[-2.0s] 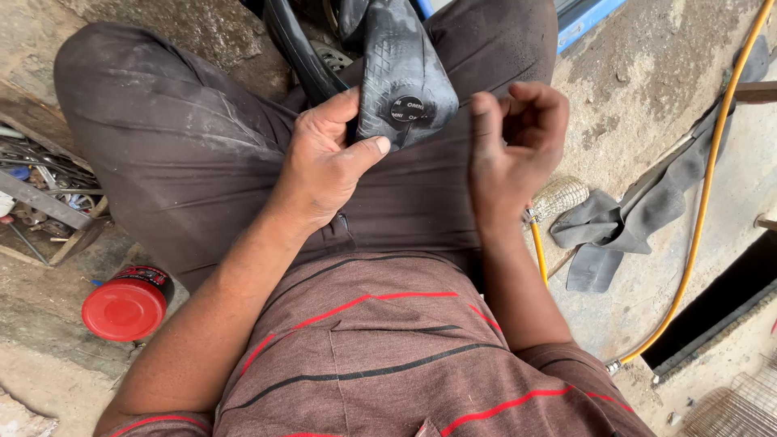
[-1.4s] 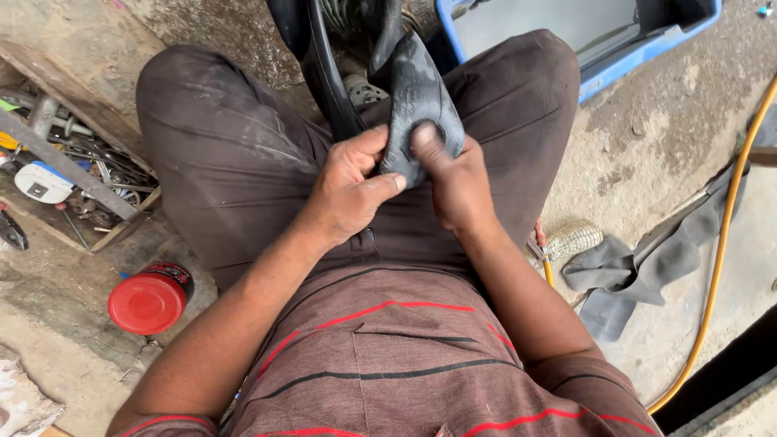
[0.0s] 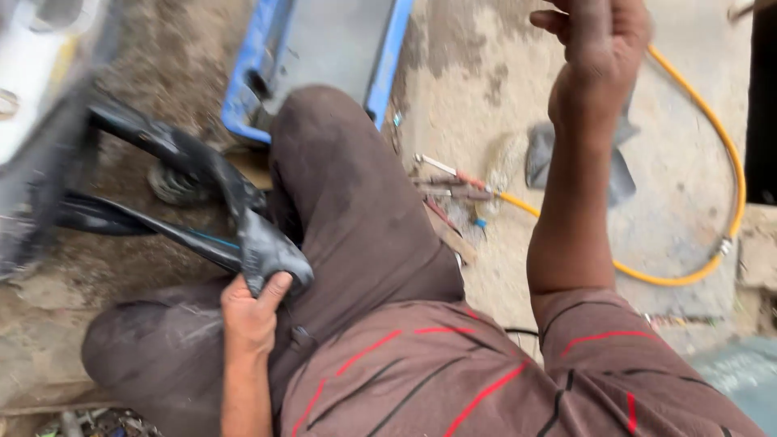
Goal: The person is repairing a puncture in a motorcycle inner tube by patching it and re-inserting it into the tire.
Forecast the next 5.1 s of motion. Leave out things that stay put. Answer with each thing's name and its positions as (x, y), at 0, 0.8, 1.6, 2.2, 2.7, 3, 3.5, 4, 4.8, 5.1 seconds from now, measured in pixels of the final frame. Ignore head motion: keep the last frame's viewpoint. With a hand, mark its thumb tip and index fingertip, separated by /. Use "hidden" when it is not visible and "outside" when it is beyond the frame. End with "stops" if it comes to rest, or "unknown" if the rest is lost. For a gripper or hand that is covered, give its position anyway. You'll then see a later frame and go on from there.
black rubber inner tube: (249, 218) (260, 215) (232, 270) (2, 260) outside outside outside outside outside (1, 252)
wooden stick: (456, 245) (468, 281) (366, 148) (92, 168) (196, 167) (127, 162) (113, 195) (113, 213) (64, 75) (65, 59)
left hand: (286, 276)/(283, 268) (300, 255)/(295, 252) (267, 327)/(258, 316) outside (43, 239)/outside (77, 247)/outside (87, 255)/outside (85, 254)/outside (82, 259)/outside (92, 262)/outside
right hand: outside (434, 257)/(439, 243) (334, 227)/(322, 209) (18, 237)/(36, 223) (121, 212)/(144, 198) (94, 264)/(51, 138) (104, 276)/outside (132, 225)/(89, 204) outside outside/(25, 184)

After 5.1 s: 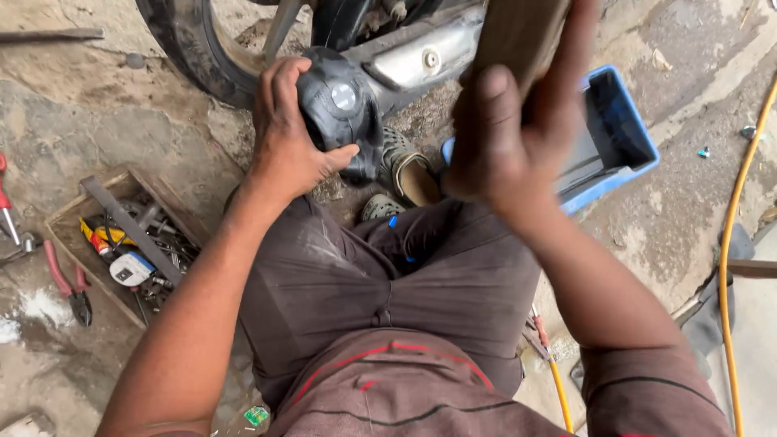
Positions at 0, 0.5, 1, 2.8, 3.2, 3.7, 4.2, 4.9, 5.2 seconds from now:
black rubber inner tube: (340, 107) (330, 111) (341, 100) hidden (348, 178) (367, 231) (423, 204) (465, 217) (457, 218)
wooden stick: (510, 67) (410, 132) (431, 117) hidden hidden hidden hidden hidden hidden
right hand: (443, 110)/(444, 102) (405, 153)/(408, 68) (418, 157)/(465, 98) unknown

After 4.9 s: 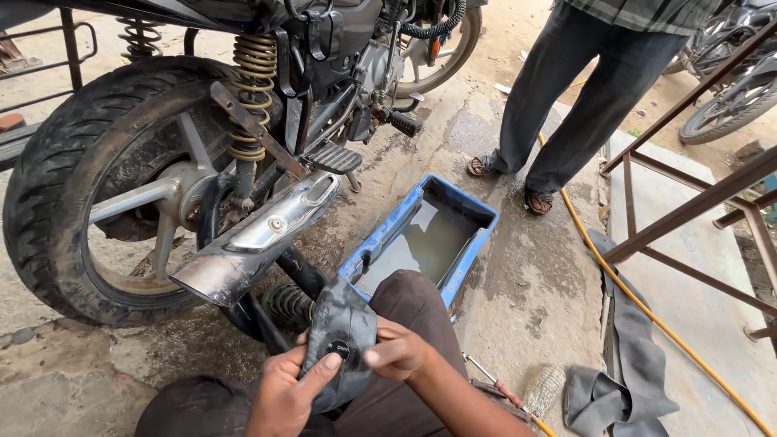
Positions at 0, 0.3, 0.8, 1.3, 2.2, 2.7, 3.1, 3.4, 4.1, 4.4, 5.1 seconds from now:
black rubber inner tube: (336, 322) (334, 326) (341, 313) (356, 306) (323, 313) (350, 297) (341, 299) (346, 297) (316, 315) (285, 326) (294, 325)
left hand: (332, 357)/(340, 350) (331, 354)/(342, 354) (335, 341)/(337, 338) (343, 338)/(342, 332) (340, 337)/(332, 348) (368, 319)/(360, 326) (368, 323)/(359, 327) (356, 327)/(358, 333) (330, 330)/(320, 334) (311, 348)/(302, 350) (320, 348)/(309, 353)
right hand: (356, 355)/(323, 325) (360, 354)/(318, 333) (353, 342)/(331, 319) (369, 321)/(347, 316) (355, 325)/(339, 301) (369, 307)/(357, 282) (375, 309)/(359, 288) (375, 304)/(363, 295) (363, 299)/(359, 295) (325, 337)/(315, 329) (333, 344)/(328, 341)

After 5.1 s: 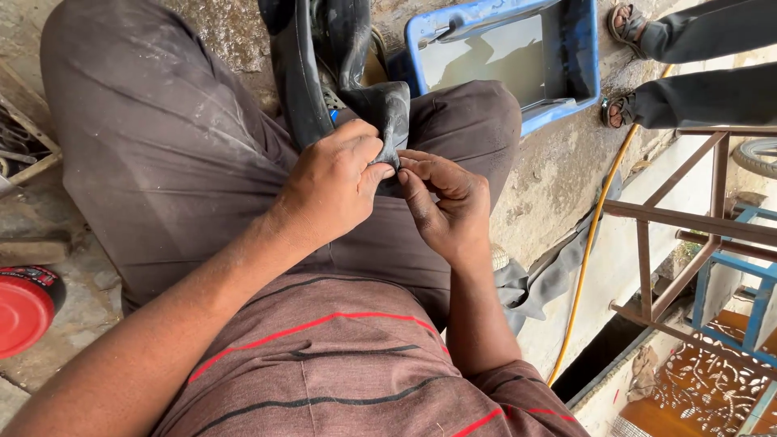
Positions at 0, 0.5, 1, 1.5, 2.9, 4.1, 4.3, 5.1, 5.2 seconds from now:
black rubber inner tube: (379, 109) (386, 108) (395, 125) (377, 153) (380, 125) (344, 160) (318, 125) (308, 100) (310, 102)
left hand: (390, 167)/(375, 161) (391, 170)/(379, 163) (391, 177)/(378, 166) (377, 213)/(358, 198) (369, 165)/(364, 153) (319, 207)/(333, 186) (281, 185)/(299, 154) (274, 147)/(285, 128) (275, 140)/(286, 123)
right hand: (404, 174)/(401, 164) (411, 175)/(409, 163) (466, 157)/(457, 156) (754, 210)/(755, 204) (662, 280)/(668, 277) (622, 308)/(618, 295) (628, 298)/(623, 285) (636, 281)/(624, 270) (655, 289)/(642, 275)

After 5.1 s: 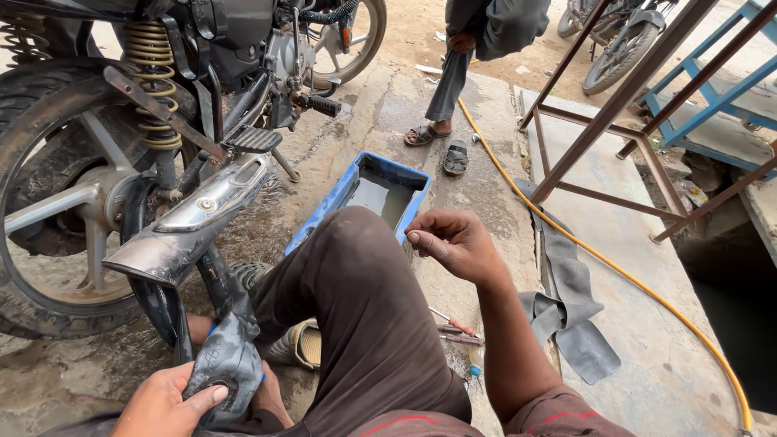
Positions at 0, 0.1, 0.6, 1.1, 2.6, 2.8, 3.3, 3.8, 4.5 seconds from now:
black rubber inner tube: (225, 346) (225, 348) (273, 380) (217, 344) (223, 284) (235, 227) (266, 218) (270, 173) (264, 180)
left hand: (226, 388)/(229, 372) (221, 383)/(224, 369) (254, 418)/(245, 405) (278, 431)/(277, 426) (106, 183)/(139, 173) (127, 169)/(116, 151) (252, 313)/(272, 295) (199, 246)/(213, 223) (174, 234)/(165, 211)
right hand: (412, 234)/(409, 235) (413, 229)/(409, 230) (313, 250)/(314, 252) (198, 349)/(215, 321) (283, 314)/(287, 316) (266, 251)/(260, 265) (191, 150)/(180, 175) (340, 131)/(343, 145) (380, 93)/(381, 76)

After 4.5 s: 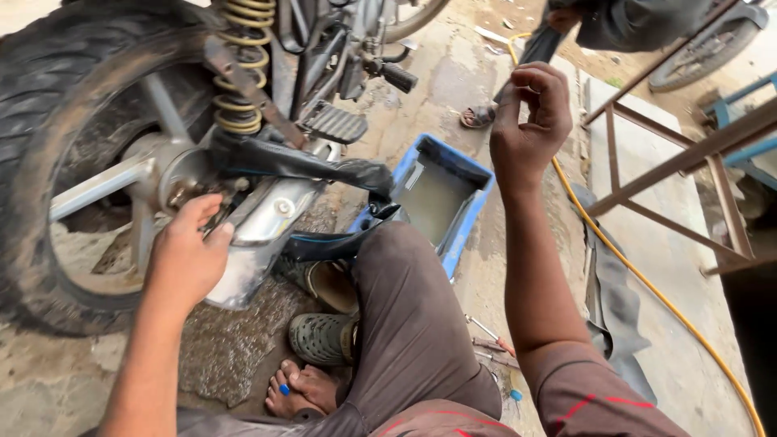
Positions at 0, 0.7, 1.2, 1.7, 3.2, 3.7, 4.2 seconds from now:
right hand: (499, 92)/(508, 74) (341, 247)/(339, 235) (341, 248)/(339, 238) (340, 246)/(338, 239) (333, 239)/(333, 232) (345, 244)/(348, 233) (208, 339)/(192, 334)

